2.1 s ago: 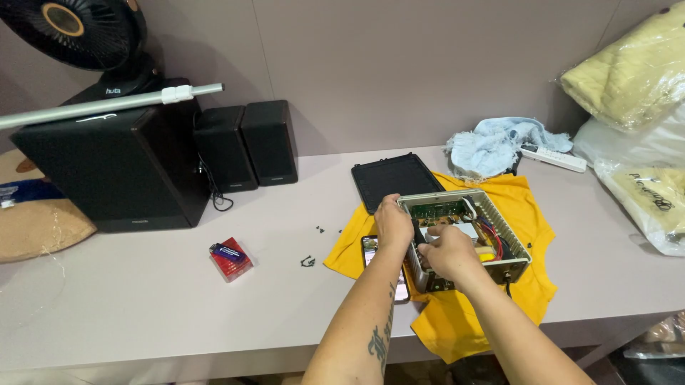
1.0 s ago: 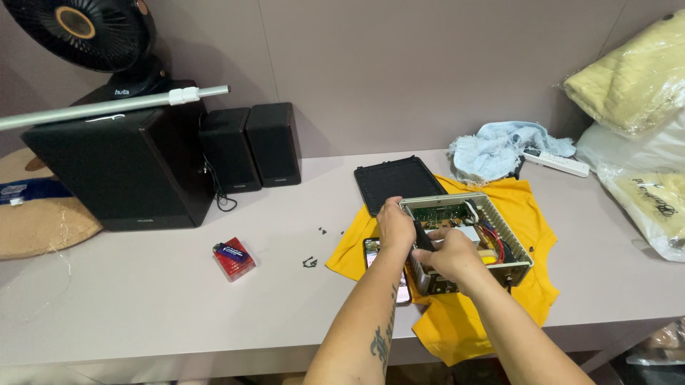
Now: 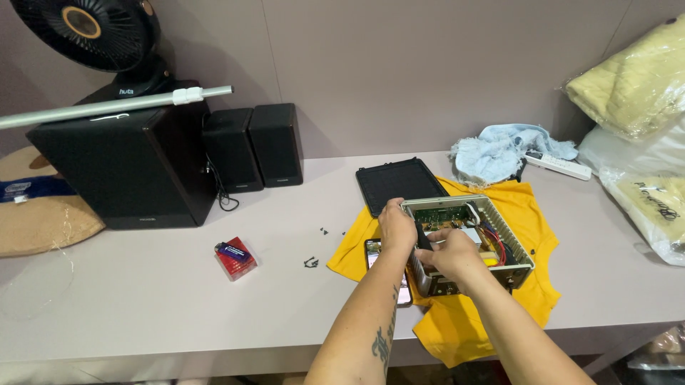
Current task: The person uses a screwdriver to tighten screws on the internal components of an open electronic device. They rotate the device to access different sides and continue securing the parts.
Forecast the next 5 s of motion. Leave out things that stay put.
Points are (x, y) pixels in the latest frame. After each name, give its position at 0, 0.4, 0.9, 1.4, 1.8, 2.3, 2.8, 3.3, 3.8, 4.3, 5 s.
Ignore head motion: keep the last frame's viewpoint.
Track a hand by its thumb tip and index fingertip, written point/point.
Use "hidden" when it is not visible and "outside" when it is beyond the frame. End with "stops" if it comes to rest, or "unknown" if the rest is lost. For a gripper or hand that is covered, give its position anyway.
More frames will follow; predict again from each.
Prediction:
black-handled screwdriver: (423, 238) (422, 238) (423, 237) (423, 238) (423, 236) (423, 236) (439, 234) (359, 230) (349, 237) (417, 212) (491, 245)
open metal electronic device: (468, 245) (468, 244) (468, 244) (468, 243) (469, 242) (469, 244) (465, 242) (459, 256) stops
small black screw: hidden hidden hidden hidden hidden hidden hidden hidden hidden (371, 213) (453, 204)
left hand: (397, 212)/(402, 202) (397, 213)/(403, 203) (397, 212)/(402, 202) (397, 211)/(402, 201) (399, 214)/(405, 202) (399, 213)/(403, 202) (399, 207)/(397, 198) (326, 243)/(322, 234) (322, 243)/(322, 239) (372, 214)/(367, 210) (452, 204)/(456, 202)
right hand: (422, 252)/(433, 237) (423, 251)/(435, 234) (420, 249)/(430, 240) (421, 252)/(436, 235) (422, 249)/(431, 237) (422, 251)/(429, 241) (442, 238)/(443, 226) (373, 235)/(374, 226) (362, 241)/(363, 232) (434, 223)/(438, 220) (500, 268)/(502, 246)

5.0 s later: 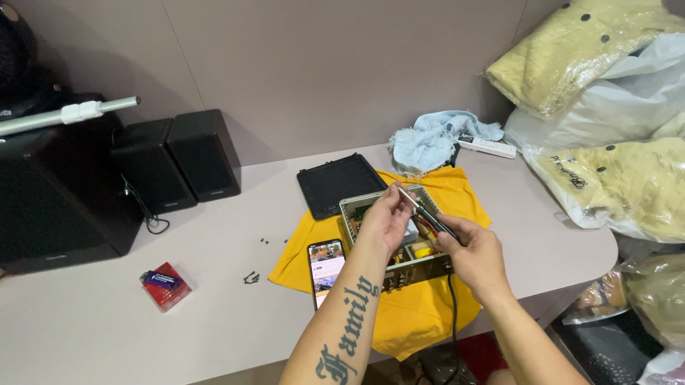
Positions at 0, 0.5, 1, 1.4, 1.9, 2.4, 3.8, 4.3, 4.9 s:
black-handled screwdriver: (429, 217) (433, 219) (433, 222) (445, 217) (434, 216) stops
small black screw: (396, 185) (405, 190) (410, 191) hidden hidden hidden hidden hidden hidden
left hand: (395, 185)/(399, 182) (403, 187)/(406, 184) (410, 189)/(414, 187) (408, 192)/(406, 182) (408, 201)/(407, 186) stops
right hand: (439, 236)/(439, 216) (448, 237)/(444, 223) (437, 244)/(442, 227) (453, 230)/(457, 220) (439, 226)/(442, 216) (438, 218)/(439, 211) (438, 223)/(448, 213) (435, 228)/(449, 218) (435, 229)/(450, 217)

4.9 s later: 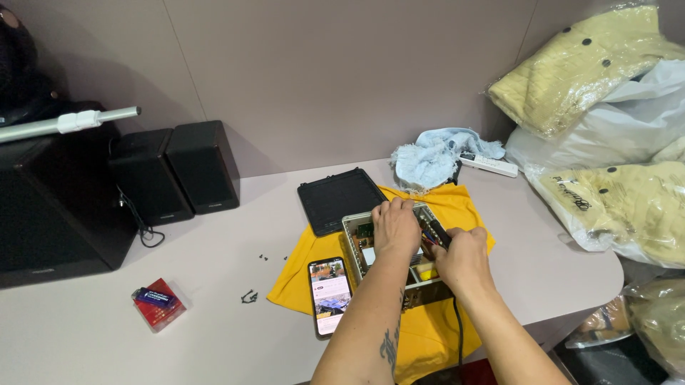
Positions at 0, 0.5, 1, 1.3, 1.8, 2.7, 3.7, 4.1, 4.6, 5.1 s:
black-handled screwdriver: (437, 230) (436, 228) (436, 229) (437, 230) (436, 231) (436, 237) (454, 226) (453, 226) (385, 227) (321, 243)
left hand: (409, 219)/(412, 204) (409, 219)/(412, 203) (409, 221)/(411, 204) (410, 219)/(411, 204) (410, 215)/(411, 205) (419, 208)/(418, 207) (413, 207)/(412, 207) (420, 203)/(415, 200) (340, 214)/(343, 215) (278, 266)/(278, 262)
right hand: (440, 247)/(455, 235) (451, 238)/(451, 237) (443, 244)/(454, 231) (444, 247)/(455, 234) (446, 245)/(452, 235) (438, 249)/(443, 236) (468, 241)/(465, 238) (472, 243)/(473, 239) (377, 245)/(379, 233) (325, 256)/(327, 251)

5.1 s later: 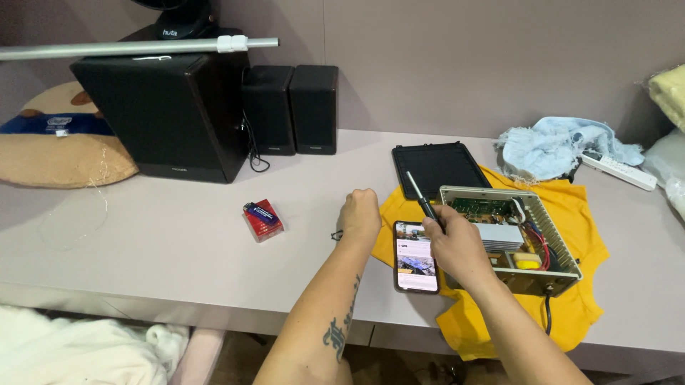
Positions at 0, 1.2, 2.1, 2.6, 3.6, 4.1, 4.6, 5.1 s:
black-handled screwdriver: (425, 204) (540, 215) (578, 216) (580, 211) (547, 178) (507, 188) (496, 187) (492, 187)
small black screw: hidden (482, 201) (514, 204) (510, 196) (491, 189) hidden hidden hidden
left hand: (367, 217)/(369, 214) (479, 182)/(473, 174) (513, 199)/(507, 194) (507, 196)/(501, 191) (489, 190)/(491, 177) (467, 198)/(468, 205) (458, 215)/(464, 213) (461, 208)/(464, 210)
right hand: (429, 218)/(428, 214) (560, 215)/(555, 209) (598, 217)/(600, 210) (600, 213)/(601, 207) (557, 173)/(560, 165) (504, 187)/(511, 177) (487, 192)/(492, 180) (483, 194)/(486, 176)

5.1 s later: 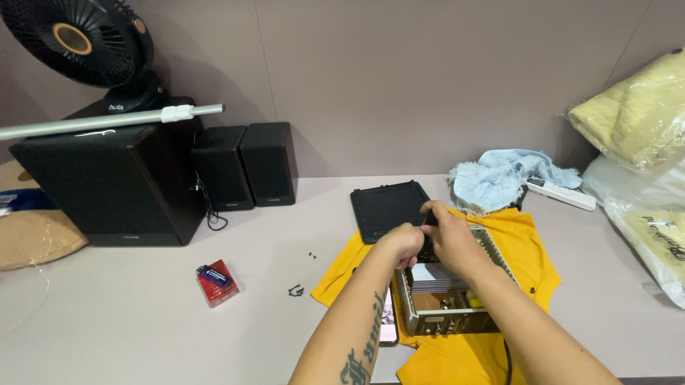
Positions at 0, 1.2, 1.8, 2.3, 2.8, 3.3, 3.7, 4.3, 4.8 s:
black-handled screwdriver: (430, 221) (419, 220) (421, 222) (421, 220) stops
open metal electronic device: (458, 279) (458, 267) stops
left hand: (412, 243)/(416, 244) (422, 231)/(417, 222) stops
right hand: (424, 228)/(423, 212) (424, 208)/(420, 199) (425, 209)/(424, 199) (421, 212)/(424, 199) stops

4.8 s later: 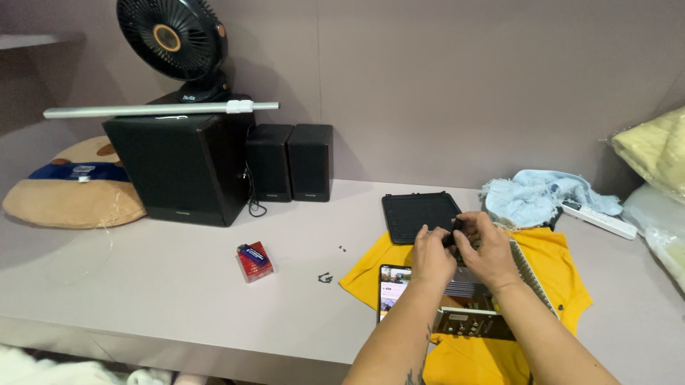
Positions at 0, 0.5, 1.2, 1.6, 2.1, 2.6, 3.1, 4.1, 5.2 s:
black-handled screwdriver: (451, 236) (455, 236) (456, 237) (450, 215) (372, 227) (396, 224) (520, 223) (535, 225) (519, 230)
small black screw: (345, 249) (345, 249) (345, 249) (345, 249) (383, 244) (428, 239) (478, 233) (482, 235) (480, 245)
left hand: (450, 250)/(447, 237) (448, 253)/(448, 237) (452, 252)/(451, 237) (417, 233)/(416, 230) (352, 258)/(349, 255) (364, 241)/(364, 243) (477, 232)/(473, 227) (479, 233)/(478, 230) (480, 253)/(480, 240)
right hand: (455, 233)/(459, 219) (454, 235)/(458, 220) (459, 230)/(461, 218) (460, 208)/(462, 192) (376, 223)/(378, 209) (402, 218)/(404, 206) (542, 216)/(550, 202) (556, 220)/(565, 209) (533, 222)/(539, 213)

